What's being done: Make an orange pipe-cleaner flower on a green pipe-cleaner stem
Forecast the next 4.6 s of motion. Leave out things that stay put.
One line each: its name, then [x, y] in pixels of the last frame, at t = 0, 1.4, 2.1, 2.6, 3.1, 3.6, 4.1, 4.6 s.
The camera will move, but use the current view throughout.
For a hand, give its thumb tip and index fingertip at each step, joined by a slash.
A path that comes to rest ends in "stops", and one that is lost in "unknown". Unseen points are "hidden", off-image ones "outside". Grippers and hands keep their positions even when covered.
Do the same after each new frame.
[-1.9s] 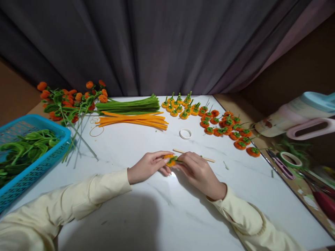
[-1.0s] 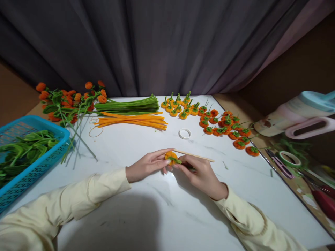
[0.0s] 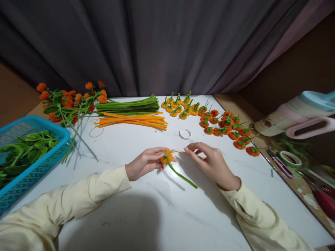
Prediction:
thin wooden stick: [193, 155] [198, 187] [197, 191] [195, 193] [195, 194] [194, 191] [196, 194] hidden
left hand: [166, 154]/[172, 152] [166, 165]/[169, 155] [165, 165]/[171, 156] [166, 166]/[170, 155] [169, 163]/[169, 156] [169, 159]/[171, 150] [169, 163]/[172, 151] [170, 165]/[171, 150]
right hand: [187, 152]/[186, 153] [180, 165]/[172, 156] [180, 166]/[174, 160] [178, 167]/[174, 161] [174, 166]/[168, 164] [179, 169]/[170, 160] [176, 167]/[170, 160] [179, 174]/[167, 166]

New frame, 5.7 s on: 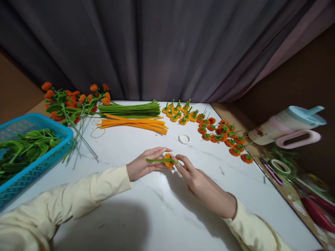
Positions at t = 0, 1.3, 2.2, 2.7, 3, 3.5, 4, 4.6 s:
orange pipe-cleaner flower with green stem: [169, 161] [170, 161] [169, 163] [170, 160] [171, 156] [169, 158] [166, 152] [169, 162]
thin wooden stick: hidden [193, 181] hidden hidden hidden [189, 182] [193, 181] [190, 157]
left hand: [166, 152]/[172, 151] [171, 168]/[170, 158] [170, 170]/[170, 162] [171, 167]/[170, 156] [171, 163]/[170, 155] [170, 160]/[174, 158] [168, 156]/[166, 163] [167, 159]/[167, 163]
right hand: [193, 178]/[169, 157] [181, 155]/[178, 158] [174, 166]/[172, 169] [174, 161]/[174, 167] [175, 154]/[176, 162] [170, 159]/[174, 166] [178, 157]/[178, 173] [181, 161]/[172, 152]

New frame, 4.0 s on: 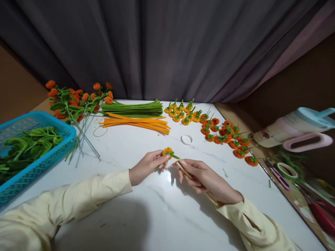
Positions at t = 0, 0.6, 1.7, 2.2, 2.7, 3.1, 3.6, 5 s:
orange pipe-cleaner flower with green stem: [168, 153] [171, 163] [174, 165] [173, 165] [172, 165] [172, 164] [173, 161] [173, 164]
thin wooden stick: [197, 184] [193, 159] stops
left hand: [171, 156]/[168, 163] [169, 159]/[169, 164] [171, 162]/[172, 168] [172, 161]/[172, 177] [180, 168]/[184, 183] [175, 163]/[178, 168] [173, 162]/[177, 169] [172, 166]/[175, 171]
right hand: [180, 158]/[181, 174] [184, 162]/[175, 153] [184, 168]/[177, 160] [185, 170]/[176, 165] [183, 176]/[177, 167] [184, 175]/[177, 168] [186, 172]/[178, 169] [178, 165]/[179, 173]

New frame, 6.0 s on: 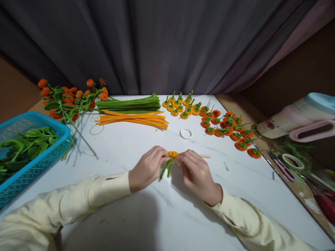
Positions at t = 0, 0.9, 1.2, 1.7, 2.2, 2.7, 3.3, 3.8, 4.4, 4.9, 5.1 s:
orange pipe-cleaner flower with green stem: [172, 155] [173, 156] [170, 156] [167, 156] [166, 157] [168, 152] [169, 153] [169, 153] [168, 154] [166, 148] [166, 148]
left hand: [166, 156]/[168, 161] [172, 156]/[177, 153] [172, 152]/[173, 151] [170, 151]/[165, 154] [169, 151]/[164, 154] [168, 151]/[171, 145] [169, 154]/[167, 151] [169, 154]/[167, 152] [169, 157]/[170, 156] [167, 149]/[163, 147] [167, 148]/[162, 146]
right hand: [184, 162]/[175, 165] [179, 157]/[177, 162] [180, 158]/[172, 154] [172, 164]/[165, 155] [168, 167]/[163, 155] [175, 155]/[170, 148] [181, 153]/[179, 155] [178, 156]/[176, 158] [178, 161]/[167, 156] [179, 158]/[171, 151] [177, 160]/[170, 154]

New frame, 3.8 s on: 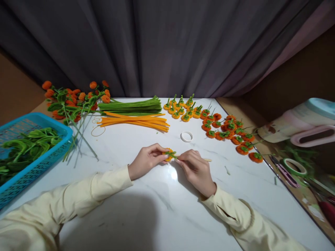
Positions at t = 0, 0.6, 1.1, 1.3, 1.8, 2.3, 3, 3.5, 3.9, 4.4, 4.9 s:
orange pipe-cleaner flower with green stem: [170, 155] [168, 157] [167, 151] [167, 151] [167, 151] [166, 150] [165, 149] [162, 146] [161, 142] [160, 141] [162, 143]
thin wooden stick: [191, 158] [191, 158] [191, 158] [191, 158] [191, 158] [191, 158] [191, 158] [188, 157] [187, 164] [188, 169] [183, 171]
left hand: [169, 157]/[167, 154] [170, 160]/[171, 159] [168, 152]/[164, 150] [167, 151]/[163, 149] [168, 152]/[164, 149] [167, 150]/[163, 148] [165, 149]/[162, 146] [163, 147]/[161, 143] [161, 145]/[158, 142] [161, 146]/[157, 142] [162, 148]/[162, 146]
right hand: [179, 159]/[177, 161] [179, 164]/[168, 159] [180, 161]/[172, 154] [178, 163]/[171, 157] [178, 165]/[169, 159] [179, 162]/[172, 156] [180, 157]/[176, 163] [194, 162]/[187, 160] [192, 168]/[187, 166] [174, 155]/[170, 156] [169, 151]/[161, 148]

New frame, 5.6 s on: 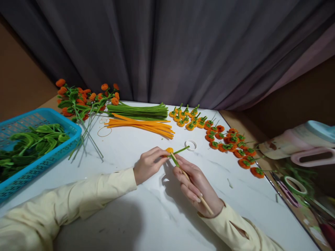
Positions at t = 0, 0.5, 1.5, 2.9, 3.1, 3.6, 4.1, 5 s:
orange pipe-cleaner flower with green stem: [170, 153] [170, 153] [171, 155] [172, 160] [172, 160] [172, 160] [171, 157] [169, 151]
thin wooden stick: [193, 186] [195, 186] [197, 186] [194, 191] [195, 187] [197, 184] [199, 180] [198, 180]
left hand: [168, 158]/[172, 156] [169, 158]/[173, 158] [170, 160]/[172, 159] [175, 160]/[171, 153] [174, 160]/[172, 153] [173, 156]/[173, 154] [174, 159]/[171, 153] [170, 147]/[172, 147]
right hand: [177, 160]/[173, 159] [177, 160]/[172, 161] [179, 165]/[169, 157] [181, 171]/[173, 156] [185, 174]/[174, 156] [188, 172]/[174, 155] [178, 163]/[175, 153] [177, 159]/[173, 149]

